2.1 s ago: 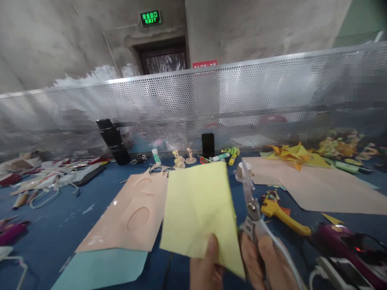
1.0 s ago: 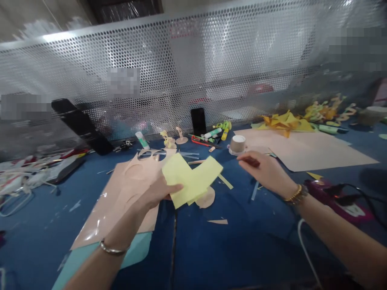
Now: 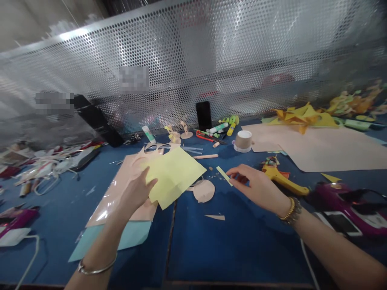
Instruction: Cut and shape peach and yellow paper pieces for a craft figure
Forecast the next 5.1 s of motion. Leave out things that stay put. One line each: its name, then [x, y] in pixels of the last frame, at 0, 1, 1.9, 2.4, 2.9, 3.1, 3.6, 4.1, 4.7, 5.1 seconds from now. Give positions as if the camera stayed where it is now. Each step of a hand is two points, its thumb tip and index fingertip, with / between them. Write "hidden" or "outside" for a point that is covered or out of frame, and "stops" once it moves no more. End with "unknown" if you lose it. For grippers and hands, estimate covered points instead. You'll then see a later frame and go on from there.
narrow yellow paper piece: hidden [233, 216] [235, 212] [235, 211] [235, 211] [231, 201] [217, 144] [222, 173] stops
left hand: [159, 180]/[153, 171] [215, 232]/[217, 217] [229, 257]/[234, 258] [228, 252]/[233, 257] [225, 256]/[231, 256] [214, 225]/[218, 210] [206, 148]/[211, 142] [214, 201]/[218, 199] stops
right hand: [233, 179]/[228, 177] [250, 252]/[241, 253] [239, 256]/[238, 260] [242, 256]/[234, 255] [239, 254]/[236, 259] [240, 220]/[237, 223] [236, 149]/[232, 149] [225, 199]/[222, 203] stops

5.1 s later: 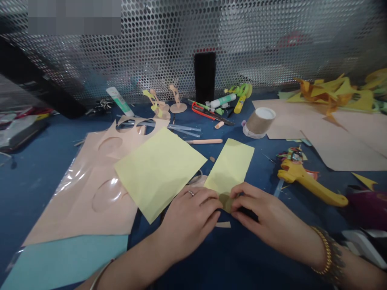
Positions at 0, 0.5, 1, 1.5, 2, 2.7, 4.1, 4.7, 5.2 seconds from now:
left hand: [218, 210]/[223, 208] [222, 212]/[225, 207] [221, 204]/[222, 208] [221, 204]/[222, 209] [220, 205]/[222, 210] [219, 211]/[220, 216] [224, 212]/[224, 214] [222, 219]/[225, 220] [223, 221]/[224, 218]
right hand: [235, 211]/[233, 216] [234, 207]/[234, 214] [234, 211]/[231, 208] [233, 209]/[232, 212] [231, 209]/[231, 213] [233, 212]/[230, 216] [234, 213]/[233, 218] [236, 212]/[235, 217] [239, 214]/[234, 221]

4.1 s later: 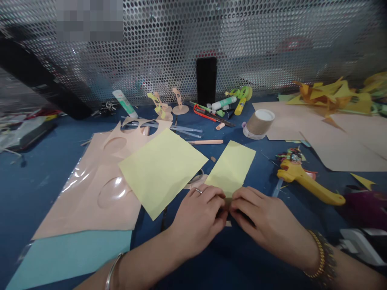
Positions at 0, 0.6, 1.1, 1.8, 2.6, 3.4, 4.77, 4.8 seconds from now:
left hand: [225, 209]/[224, 211] [222, 216]/[225, 217] [223, 218]/[224, 215] [226, 218]/[226, 214] [226, 217]/[230, 214] [228, 223]/[229, 213] stops
right hand: [234, 210]/[233, 216] [236, 209]/[235, 214] [239, 211]/[234, 218] [240, 209]/[234, 214] [235, 209]/[233, 215] [234, 209]/[233, 215] [239, 204]/[231, 208] [239, 204]/[231, 208]

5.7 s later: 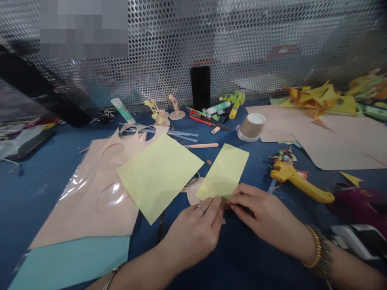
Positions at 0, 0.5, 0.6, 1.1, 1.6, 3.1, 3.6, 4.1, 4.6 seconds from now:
left hand: [221, 218]/[225, 206] [217, 220]/[224, 205] [217, 220]/[223, 205] [224, 232]/[226, 221] [223, 228]/[227, 220] [221, 222]/[227, 210] [222, 229]/[230, 215] [221, 222]/[228, 204] [221, 227]/[229, 210]
right hand: [234, 204]/[227, 209] [236, 214]/[231, 215] [236, 214]/[231, 214] [235, 214]/[230, 213] [243, 201]/[235, 199] [240, 204]/[229, 199] [237, 210]/[227, 206] [237, 208]/[226, 201] [237, 206]/[229, 206]

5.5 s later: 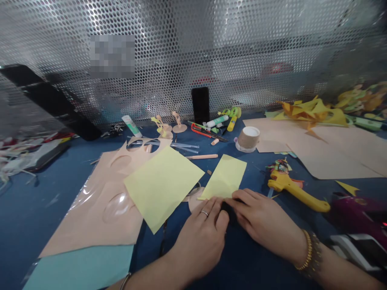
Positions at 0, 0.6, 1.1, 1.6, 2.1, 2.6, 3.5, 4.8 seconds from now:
narrow yellow paper piece: [225, 178] [226, 177] [226, 176] [226, 174] [231, 187] [230, 190] [232, 184] [232, 181]
left hand: [223, 230]/[226, 213] [226, 227]/[228, 209] [223, 222]/[227, 208] [222, 223]/[226, 211] [229, 239]/[233, 225] [231, 246]/[233, 227] [229, 228]/[232, 206] [226, 223]/[230, 197]
right hand: [238, 210]/[225, 204] [239, 206]/[227, 204] [237, 203]/[227, 201] [231, 198]/[227, 199] [237, 209]/[236, 213] [241, 207]/[235, 210] [249, 202]/[241, 205] [244, 208]/[235, 202]

